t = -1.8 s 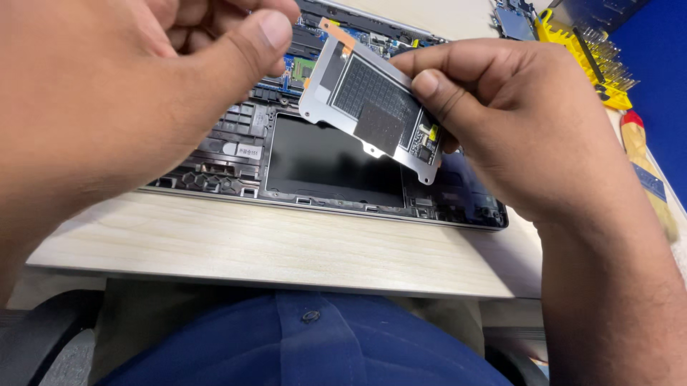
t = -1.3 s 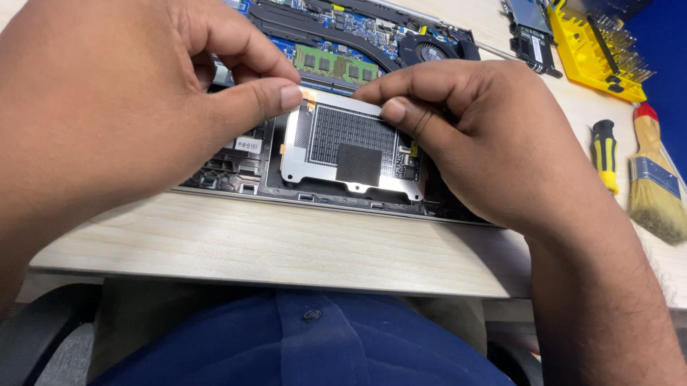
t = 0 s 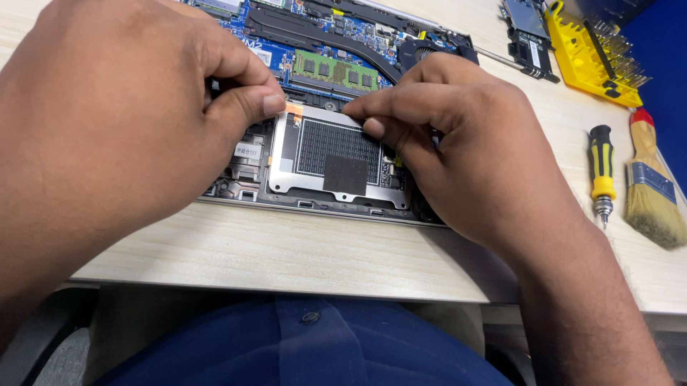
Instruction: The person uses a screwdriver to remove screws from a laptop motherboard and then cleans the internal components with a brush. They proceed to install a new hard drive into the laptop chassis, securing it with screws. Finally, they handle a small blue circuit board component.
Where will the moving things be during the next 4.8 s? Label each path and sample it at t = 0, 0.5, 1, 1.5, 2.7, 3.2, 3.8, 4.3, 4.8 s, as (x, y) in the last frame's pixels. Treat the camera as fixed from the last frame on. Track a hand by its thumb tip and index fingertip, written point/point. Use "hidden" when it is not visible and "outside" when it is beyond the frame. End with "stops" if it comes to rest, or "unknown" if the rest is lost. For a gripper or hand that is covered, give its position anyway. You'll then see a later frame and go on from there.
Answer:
silver-framed touchpad module: (338, 155) (335, 157) (333, 154) (333, 155) (336, 164) (336, 166) (337, 174) (331, 170) (337, 171)
left hand: (274, 97)/(255, 100) (272, 96)/(260, 88) (272, 93)/(261, 84) (272, 93)/(257, 87) (279, 109)/(263, 101) (285, 121)/(267, 111) (268, 151)/(261, 132) (278, 177)/(270, 151) (277, 174)/(272, 146)
right hand: (373, 130)/(358, 112) (413, 130)/(403, 99) (414, 147)/(415, 126) (409, 149)/(402, 138) (414, 146)/(408, 138) (413, 148)/(407, 137) (418, 159)/(420, 138) (362, 209)/(365, 182) (453, 159)/(441, 157)

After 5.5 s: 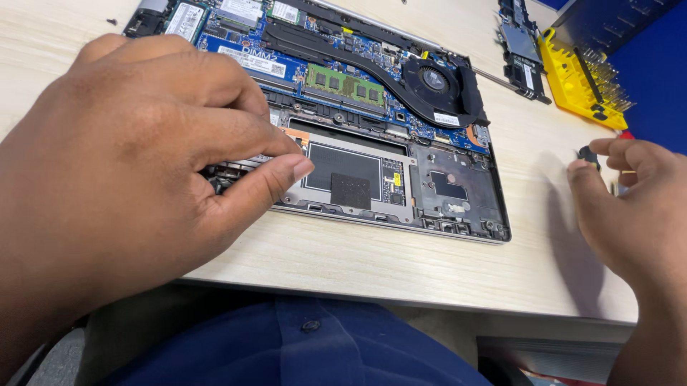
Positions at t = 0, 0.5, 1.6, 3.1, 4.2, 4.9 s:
yellow and black screwdriver: (589, 161) (579, 149) (238, 23) (148, 21) (487, 97) (421, 107)
left hand: (291, 172)/(274, 157) (284, 178)/(266, 166) (75, 126)/(55, 83) (90, 168)/(81, 145) (99, 110)/(98, 114) (151, 129)/(140, 129)
right hand: (576, 166)/(604, 149) (586, 165)/(594, 129) outside (174, 71)/outside (513, 114)/(491, 132) (415, 116)/(412, 112)

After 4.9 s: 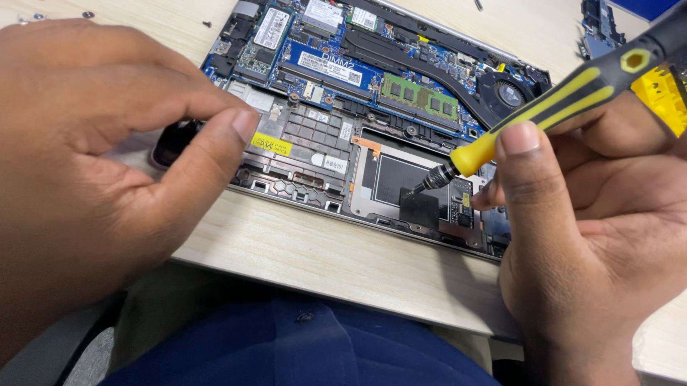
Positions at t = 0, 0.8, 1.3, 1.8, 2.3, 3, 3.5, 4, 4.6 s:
yellow and black screwdriver: (531, 118) (602, 117) (593, 114) (423, 1) (368, 15) (356, 27) (336, 25) stops
blue card reader board with metal bracket: (601, 48) (601, 48) (601, 48) (601, 48) (584, 55) (627, 32) outside outside outside
left hand: (253, 117)/(242, 115) (435, 184)/(409, 139) (439, 181)/(440, 135) (350, 39)/(339, 31) (319, 35)/(304, 26) (310, 49)/(292, 29) (346, 45)/(336, 31) (536, 44)/(510, 56) (609, 51)/(569, 75)
right hand: (524, 126)/(517, 122) (604, 127)/(555, 187) (586, 129)/outside (598, 90)/(598, 96) (567, 73)/(599, 81) (621, 59)/(652, 60) outside outside/(623, 99) outside/(595, 109)

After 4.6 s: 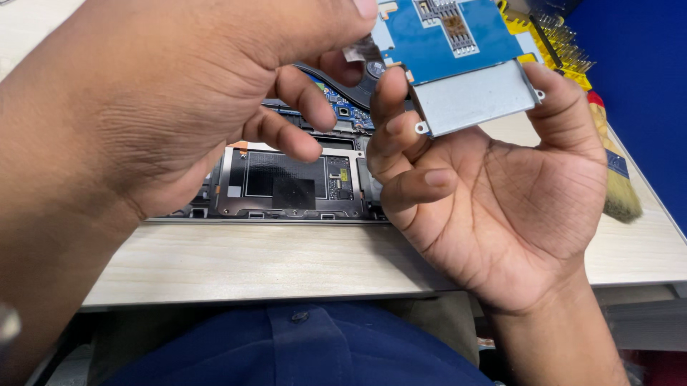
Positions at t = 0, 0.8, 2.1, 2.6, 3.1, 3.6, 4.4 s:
blue card reader board with metal bracket: hidden (447, 99) (397, 149) (396, 152) (403, 134) hidden outside
left hand: (359, 15)/(361, 44) (353, 81)/(343, 101) (306, 116)/(298, 117) (308, 117)/(295, 121) (240, 76)/(238, 97) (11, 38)/(33, 67) outside
right hand: (539, 67)/(413, 71) (512, 99)/(482, 103) (476, 142)/(469, 98) (474, 141)/(466, 98) (487, 115)/(481, 76) (349, 89)/(331, 10) (138, 105)/(131, 62)

